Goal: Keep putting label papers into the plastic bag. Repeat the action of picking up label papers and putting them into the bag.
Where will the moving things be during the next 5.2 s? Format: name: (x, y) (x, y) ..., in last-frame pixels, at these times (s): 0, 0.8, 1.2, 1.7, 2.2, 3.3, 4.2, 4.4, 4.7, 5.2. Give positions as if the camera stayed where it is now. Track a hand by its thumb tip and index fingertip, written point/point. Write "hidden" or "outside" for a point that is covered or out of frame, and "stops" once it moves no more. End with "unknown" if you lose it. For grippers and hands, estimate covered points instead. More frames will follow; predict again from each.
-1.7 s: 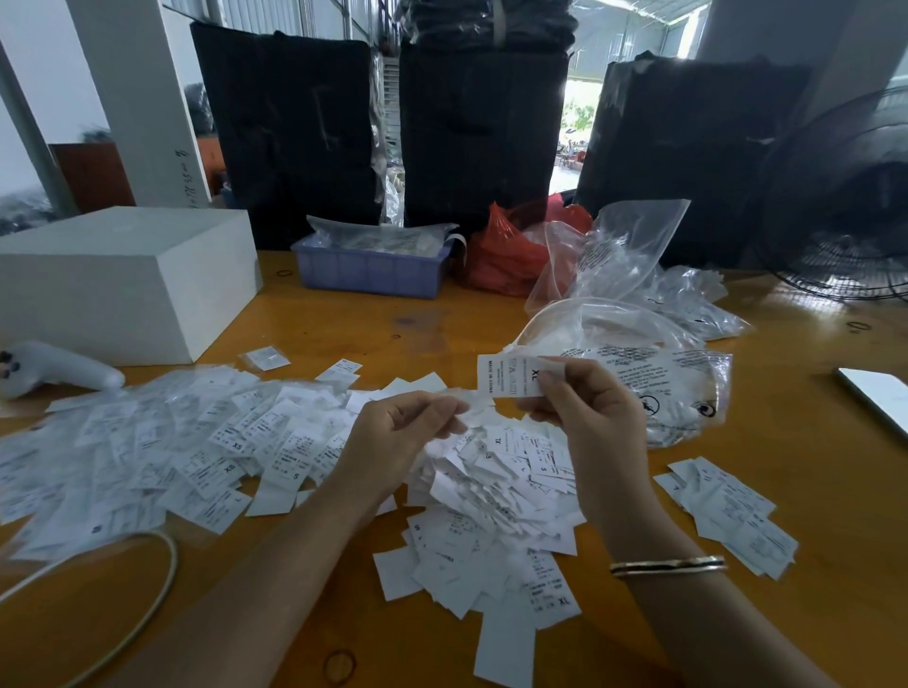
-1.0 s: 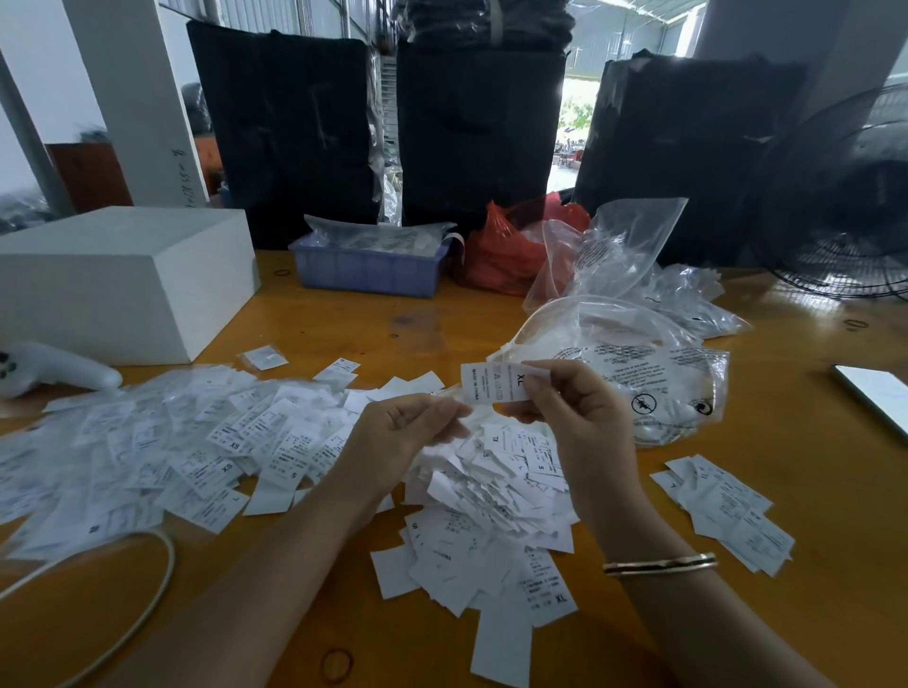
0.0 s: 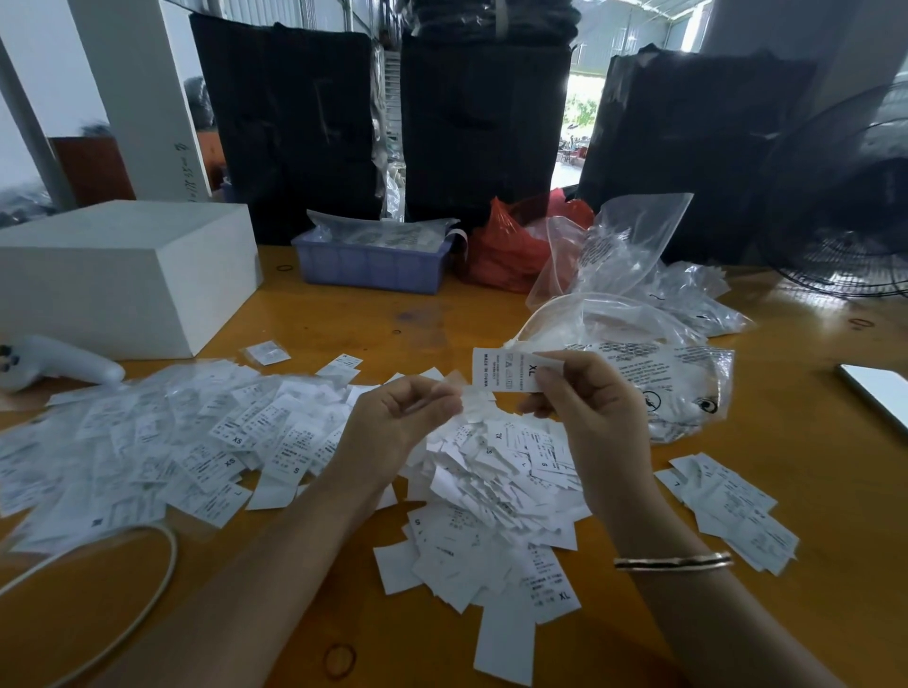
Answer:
white printed label: (512, 370) (491, 399) (453, 411) (447, 422) (416, 409) hidden hidden hidden hidden hidden
small clear plastic sleeve: (457, 392) (460, 396) (453, 411) (447, 422) (416, 409) hidden hidden hidden hidden hidden
small clear plastic sleeve: hidden hidden hidden hidden hidden hidden hidden (576, 354) (497, 376) (470, 403)
large clear plastic bag with warning print: (626, 365) (626, 365) (626, 365) (626, 365) (626, 365) (597, 385) (602, 384) (606, 383) (616, 382) (616, 382)
left hand: (459, 402)/(461, 397) (454, 394)/(455, 387) (468, 410)/(466, 401) (452, 405)/(461, 398) (431, 399)/(436, 383) (433, 428)/(447, 418) (466, 444)/(482, 440) (465, 440)/(480, 436) (464, 409)/(475, 392) (450, 408)/(454, 412)
right hand: (537, 369)/(533, 364) (512, 391)/(503, 384) (477, 407)/(473, 409) (468, 422)/(448, 377) (530, 392)/(547, 326) (594, 399)/(581, 403) (612, 392)/(585, 359) (596, 372)/(578, 337) (516, 368)/(523, 328) (517, 399)/(488, 395)

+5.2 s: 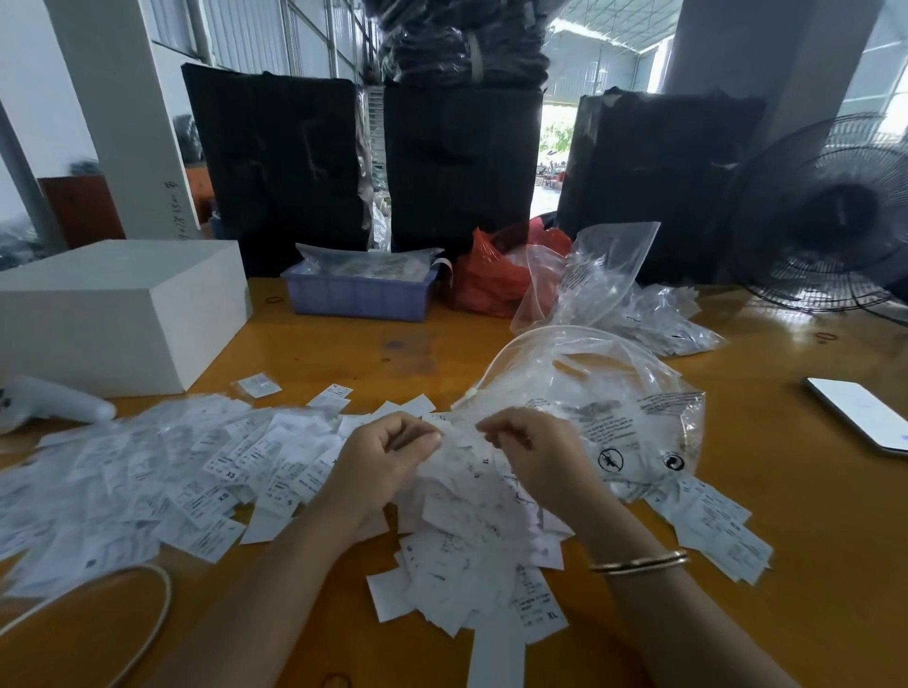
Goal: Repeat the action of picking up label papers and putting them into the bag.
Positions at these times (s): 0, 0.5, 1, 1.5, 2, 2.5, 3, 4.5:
white printed label: hidden hidden (465, 433) (460, 432) (506, 410) (453, 436) (465, 422) (470, 432)
small clear plastic sleeve: (457, 430) (454, 433) (447, 427) (445, 430) (445, 430) (422, 414) (450, 424) (433, 424)
left hand: (438, 435)/(442, 439) (430, 423)/(442, 423) (420, 439)/(441, 413) (431, 430)/(439, 411) (444, 434)/(442, 431) (413, 417)/(410, 396) (446, 423)/(454, 412) (416, 403)/(422, 418)
right hand: (502, 424)/(474, 421) (477, 457)/(474, 436) (463, 442)/(477, 425) (481, 441)/(461, 394) (507, 400)/(505, 391) (468, 432)/(447, 427) (459, 439)/(457, 444) (468, 429)/(462, 408)

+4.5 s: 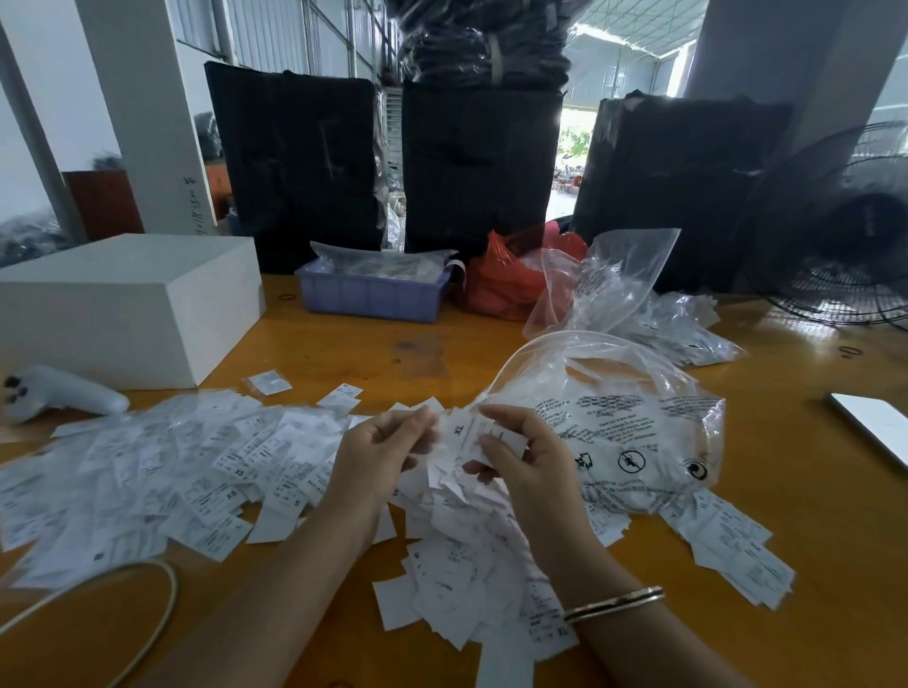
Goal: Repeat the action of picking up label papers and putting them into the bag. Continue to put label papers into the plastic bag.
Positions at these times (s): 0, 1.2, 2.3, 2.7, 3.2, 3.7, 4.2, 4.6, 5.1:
white printed label: (482, 438) (473, 437) (403, 426) (364, 436) (319, 448) stops
small clear plastic sleeve: (444, 428) (462, 437) (403, 426) (364, 436) (319, 448) stops
small clear plastic sleeve: hidden hidden hidden hidden hidden (480, 449) (437, 432) (436, 433) (451, 438)
left hand: (427, 406)/(433, 422) (449, 434)/(450, 414) (400, 419)/(406, 392) (326, 431)/(311, 377) (417, 442)/(438, 415) (483, 448)/(479, 439) (422, 433)/(428, 410) (425, 431)/(429, 412) (434, 435)/(440, 420)
right hand: (479, 434)/(475, 412) (482, 428)/(492, 390) (493, 421)/(492, 406) (595, 424)/(594, 431) (606, 409)/(582, 392) (487, 445)/(480, 409) (532, 466)/(519, 471) (527, 473)/(502, 450) (506, 451)/(490, 432)

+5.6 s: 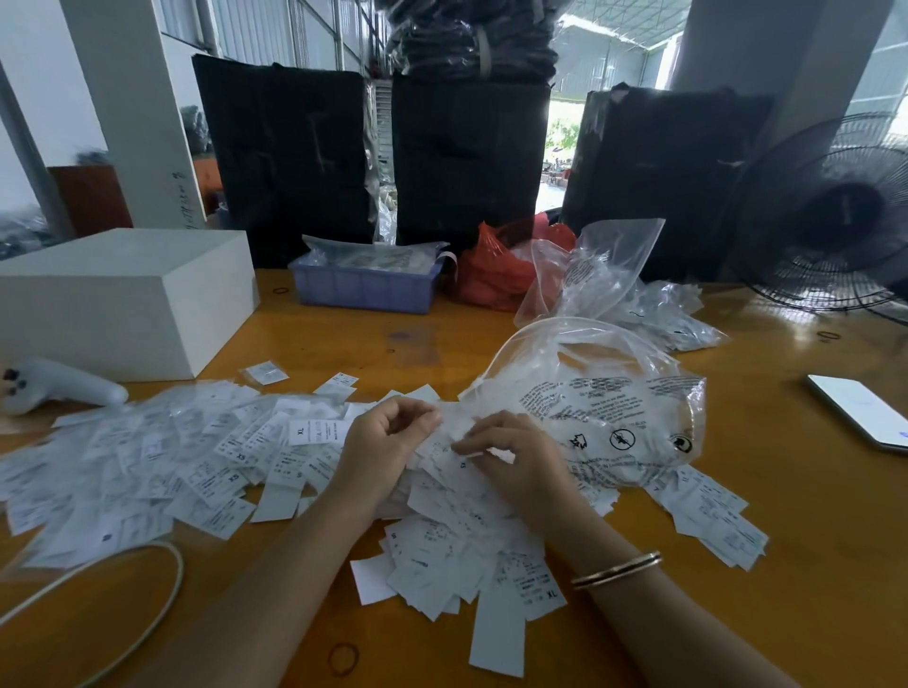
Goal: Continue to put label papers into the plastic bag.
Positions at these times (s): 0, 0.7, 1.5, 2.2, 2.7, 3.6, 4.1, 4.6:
white printed label: (468, 447) (483, 406) (505, 402) (486, 419) (484, 433) (484, 426) (490, 406) (485, 416)
small clear plastic sleeve: (445, 421) (461, 418) stops
left hand: (439, 411)/(437, 410) (454, 421)/(455, 414) (458, 420)/(456, 407) (454, 416)/(453, 408) (452, 413)/(456, 408) (451, 416)/(455, 410) (453, 408)/(462, 416) (451, 407)/(460, 417)
right hand: (464, 449)/(447, 440) (490, 418)/(475, 397) (496, 409)/(507, 410) (481, 419)/(479, 424) (477, 431)/(478, 454) (480, 424)/(485, 457) (488, 407)/(487, 440) (483, 415)/(487, 450)

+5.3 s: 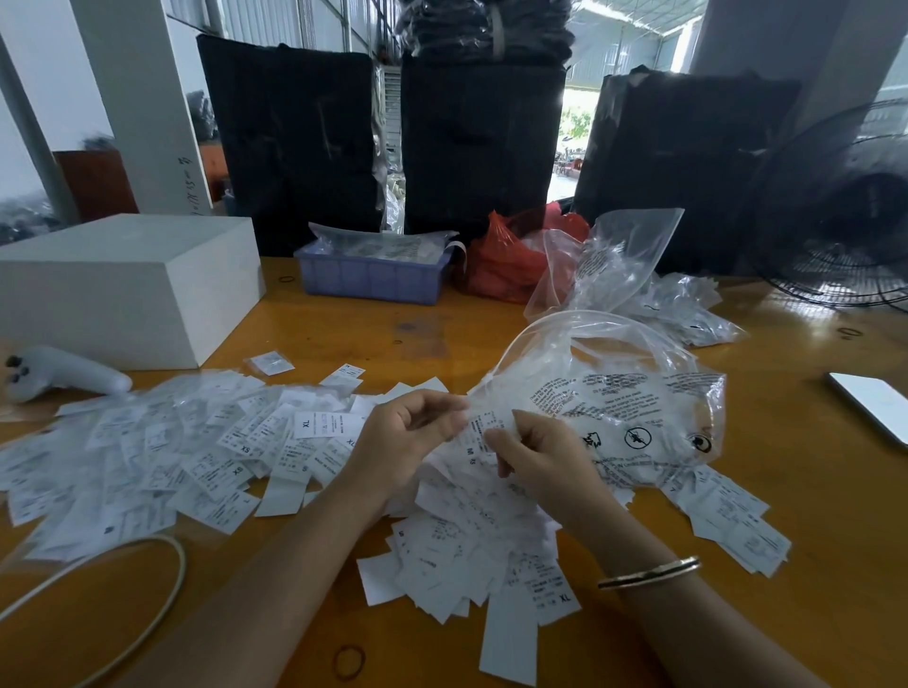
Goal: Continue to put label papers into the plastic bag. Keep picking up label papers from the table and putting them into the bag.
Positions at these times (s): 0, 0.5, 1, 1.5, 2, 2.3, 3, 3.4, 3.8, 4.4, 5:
white printed label: (487, 430) (452, 427) (365, 401) hidden hidden hidden hidden hidden hidden hidden hidden
white printed label: hidden hidden hidden hidden hidden hidden hidden hidden (504, 434) (502, 373) (511, 390)
small clear plastic sleeve: (470, 423) (452, 427) (365, 401) hidden hidden hidden hidden hidden hidden hidden hidden
small clear plastic sleeve: hidden hidden hidden hidden hidden hidden (491, 391) (461, 393) (453, 401) (461, 419) (472, 422)
left hand: (466, 413)/(469, 402) (466, 418)/(469, 403) (381, 387)/(379, 373) (407, 409)/(410, 395) (442, 423)/(454, 417) (449, 427)/(461, 422) (467, 409)/(469, 389) (434, 397)/(442, 401) (442, 402)/(434, 402) (457, 417)/(453, 405) (468, 425)/(470, 409)
right hand: (481, 429)/(497, 463) (471, 435)/(465, 438) (582, 391)/(574, 370) (591, 392)/(580, 364) (578, 383)/(568, 373) (596, 390)/(595, 360) (504, 389)/(505, 365) (478, 420)/(482, 396) (483, 432)/(491, 433) (505, 388)/(496, 391) (496, 396)/(486, 394)

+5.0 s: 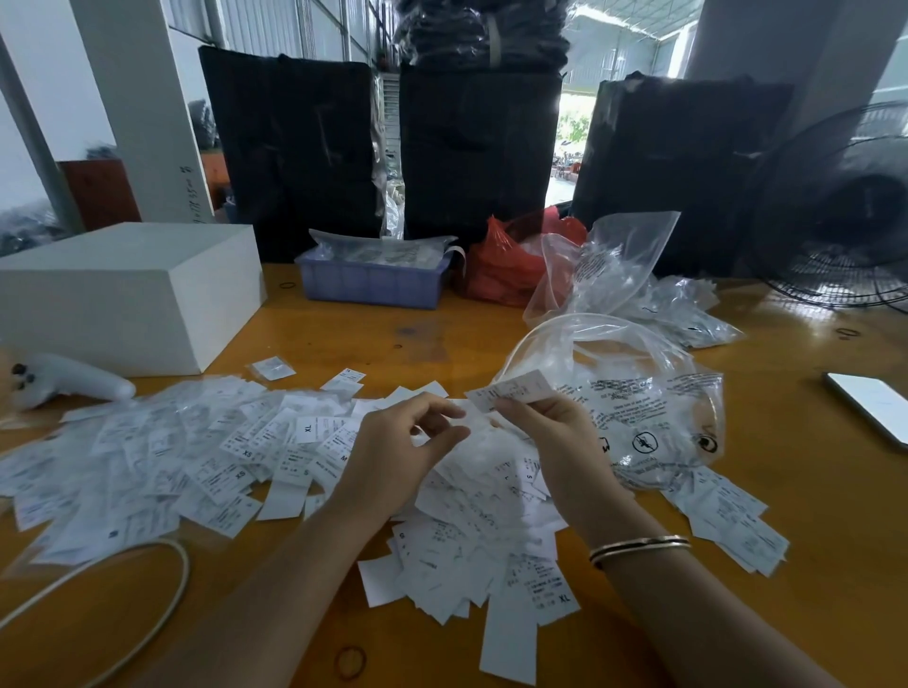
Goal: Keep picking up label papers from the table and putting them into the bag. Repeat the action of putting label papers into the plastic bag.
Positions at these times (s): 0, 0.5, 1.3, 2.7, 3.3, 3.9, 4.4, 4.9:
white printed label: (509, 393) (509, 403) (486, 402) hidden hidden hidden hidden hidden
white printed label: hidden hidden hidden hidden hidden (479, 448) (513, 374) (492, 392)
small clear plastic sleeve: hidden hidden hidden hidden (480, 406) (457, 419) (467, 418) (464, 411)
left hand: (467, 428)/(469, 412) (463, 421)/(466, 411) (461, 420)/(462, 407) (375, 409)/(377, 385) (473, 412)/(479, 396) (446, 401)/(444, 403) (460, 413)/(455, 413) (456, 410)/(452, 410)
right hand: (494, 399)/(484, 397) (492, 410)/(487, 410) (502, 396)/(507, 371) (606, 410)/(585, 381) (481, 416)/(476, 382) (469, 445)/(461, 433) (531, 371)/(533, 363) (512, 384)/(514, 381)

